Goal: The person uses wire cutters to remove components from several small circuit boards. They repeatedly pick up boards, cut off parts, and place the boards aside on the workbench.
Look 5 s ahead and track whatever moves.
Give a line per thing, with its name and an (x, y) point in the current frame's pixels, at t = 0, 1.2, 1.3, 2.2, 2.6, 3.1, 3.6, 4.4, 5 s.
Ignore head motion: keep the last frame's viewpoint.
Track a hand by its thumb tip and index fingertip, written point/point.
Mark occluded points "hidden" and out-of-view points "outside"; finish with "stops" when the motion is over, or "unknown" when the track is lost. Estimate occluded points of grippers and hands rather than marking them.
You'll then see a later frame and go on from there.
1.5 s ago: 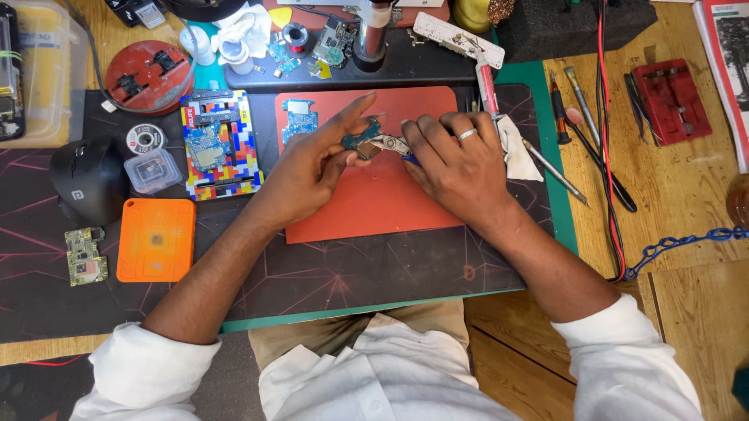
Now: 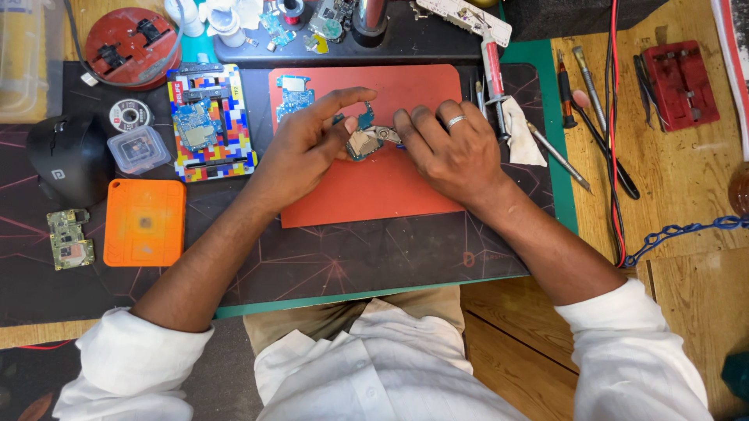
blue-handled wire cutters: (396, 138) (396, 135) (397, 136) (387, 136) (396, 146) (397, 148) (394, 149) (394, 143) (432, 114)
left hand: (353, 128)/(369, 98) (346, 120)/(360, 89) (347, 121)/(361, 90) (339, 125)/(357, 116) (349, 122)/(364, 101) (351, 123)/(367, 100) (358, 129)/(372, 95) (336, 114)/(354, 109) (337, 113)/(349, 82)
right hand: (412, 134)/(403, 110) (405, 140)/(390, 101) (403, 140)/(390, 102) (404, 127)/(399, 111) (399, 153)/(388, 116) (400, 156)/(388, 117) (402, 158)/(391, 125) (410, 140)/(399, 117) (437, 123)/(431, 96)

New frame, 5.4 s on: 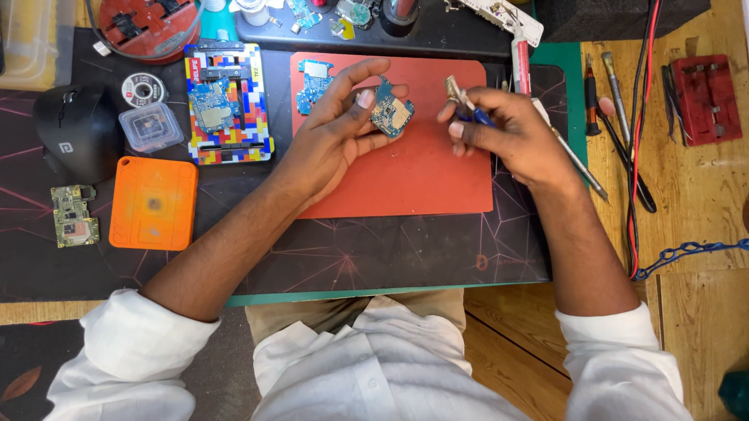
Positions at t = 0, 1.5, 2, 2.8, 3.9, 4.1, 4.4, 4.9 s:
blue-handled wire cutters: (470, 109) (441, 199) (453, 155) (485, 103) (453, 126) (451, 125) (447, 130) (427, 129)
small blue circuit board: (391, 113) (387, 129) (387, 129) (392, 123) (392, 125) (392, 126) (390, 128) (384, 126)
small metal shield piece: (452, 84) (411, 157) (310, 142) hidden hidden hidden hidden hidden
left hand: (365, 98)/(381, 65) (409, 167)/(412, 136) (329, 145)/(327, 138) (376, 150)/(381, 97) (385, 157)/(384, 113) (374, 141)/(386, 114) (377, 128)/(377, 117) (382, 127)/(383, 113)
right hand: (453, 130)/(445, 119) (434, 192)/(421, 212) (455, 157)/(433, 159) (457, 122)/(464, 103) (434, 136)/(437, 98) (428, 138)/(439, 92) (431, 139)/(438, 95) (431, 142)/(428, 100)

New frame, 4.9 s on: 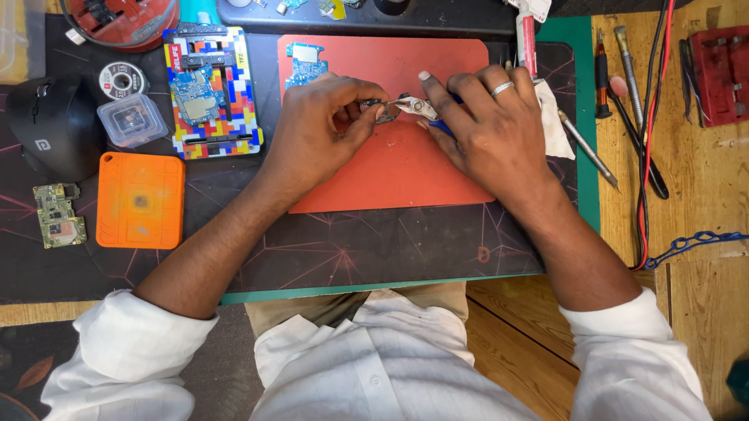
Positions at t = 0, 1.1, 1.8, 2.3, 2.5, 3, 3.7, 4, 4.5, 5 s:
blue-handled wire cutters: (428, 113) (419, 111) (414, 104) (409, 95) (409, 95) (421, 96) (405, 99) (407, 98) stops
left hand: (380, 112)/(381, 96) (382, 112)/(382, 96) (379, 105)/(382, 93) (372, 95)/(375, 80) (364, 88)/(376, 83) (366, 97)/(369, 79) stops
right hand: (433, 126)/(430, 81) (433, 124)/(427, 78) (441, 109)/(434, 76) (435, 95)/(425, 71) (440, 97)/(429, 73) (439, 110)/(429, 66) (438, 101)/(425, 67) (435, 98)/(424, 70) (434, 108)/(423, 75) (428, 109)/(422, 73)

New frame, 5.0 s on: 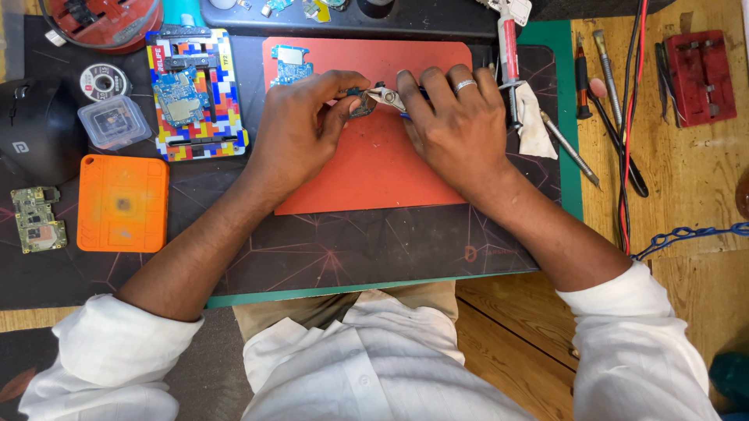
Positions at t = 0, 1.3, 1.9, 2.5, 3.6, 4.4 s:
left hand: (349, 103)/(358, 80) (346, 94)/(361, 84) (349, 87)/(359, 85) (355, 95)/(357, 93) (356, 99)/(359, 94) (351, 93)/(362, 101)
right hand: (412, 109)/(405, 74) (417, 96)/(405, 72) (410, 106)/(399, 72) (416, 111)/(404, 70) (420, 104)/(410, 73) (416, 89)/(409, 70)

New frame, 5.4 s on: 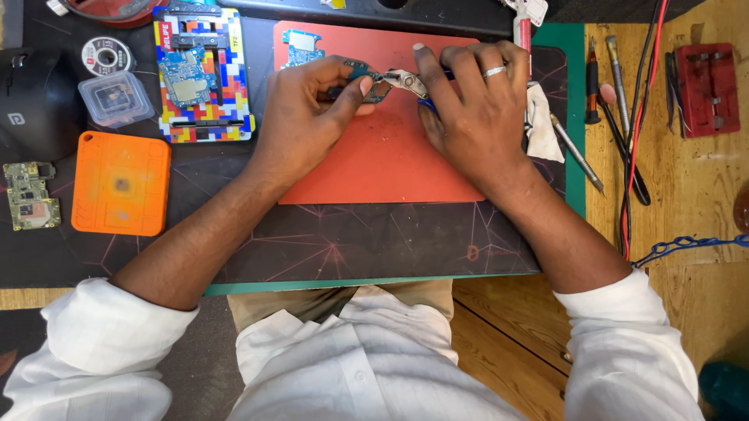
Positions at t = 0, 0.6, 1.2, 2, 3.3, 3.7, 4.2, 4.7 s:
blue-handled wire cutters: (418, 89) (410, 91) (398, 89) (437, 91) (416, 99) (401, 94) (452, 85) (449, 131)
small blue circuit board: (371, 87) (374, 90) (364, 93) (359, 77) (372, 82) (369, 89) (364, 83) (364, 80)
small metal shield piece: hidden hidden (380, 94) (377, 81) (383, 97) (373, 98) (410, 70) (405, 133)
left hand: (367, 82)/(371, 82) (368, 86)/(373, 83) (356, 75)/(368, 88) (358, 76)/(364, 71) (368, 89)/(375, 67) (353, 77)/(359, 87) (347, 69)/(361, 78) (326, 71)/(354, 56)
right hand: (436, 100)/(426, 55) (436, 91)/(427, 69) (432, 69)/(423, 63) (443, 100)/(439, 53) (447, 92)/(437, 72) (437, 83)/(431, 73) (460, 95)/(456, 67) (445, 146)/(433, 120)

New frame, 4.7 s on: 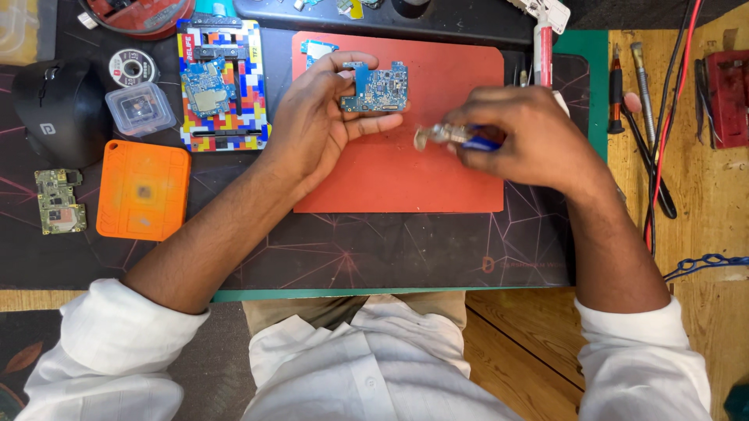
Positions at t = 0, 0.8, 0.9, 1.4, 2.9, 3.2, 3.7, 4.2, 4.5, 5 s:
blue-handled wire cutters: (466, 138) (445, 176) (449, 167) (435, 183) (367, 187) (343, 188) (478, 106) (482, 104) (486, 108) (476, 115)
small blue circuit board: (377, 89) (374, 90) (375, 90) (375, 91) (334, 163) stops
small blue circuit board: (317, 51) (317, 51) (317, 51) (317, 51) (317, 51) (337, 89) (349, 103) (395, 131) (389, 139) (380, 151)
small metal shield piece: (420, 139) (406, 185) (411, 173) (403, 186) (326, 183) (299, 194) (281, 193) hidden hidden hidden
left hand: (342, 76)/(371, 60) (348, 73)/(373, 61) (349, 77)/(373, 61) (350, 77)/(375, 60) (310, 52)/(315, 41) (329, 74)/(325, 56) (335, 113)/(377, 62) (389, 152)/(411, 98) (389, 150)/(430, 112) (378, 178)/(380, 124)
right hand: (462, 153)/(450, 126) (447, 186)/(428, 160) (443, 177)/(433, 152) (430, 196)/(410, 164) (347, 202)/(347, 164) (318, 198)/(321, 165) (448, 115)/(461, 81) (450, 112)/(460, 71) (452, 111)/(461, 75) (443, 122)/(455, 84)

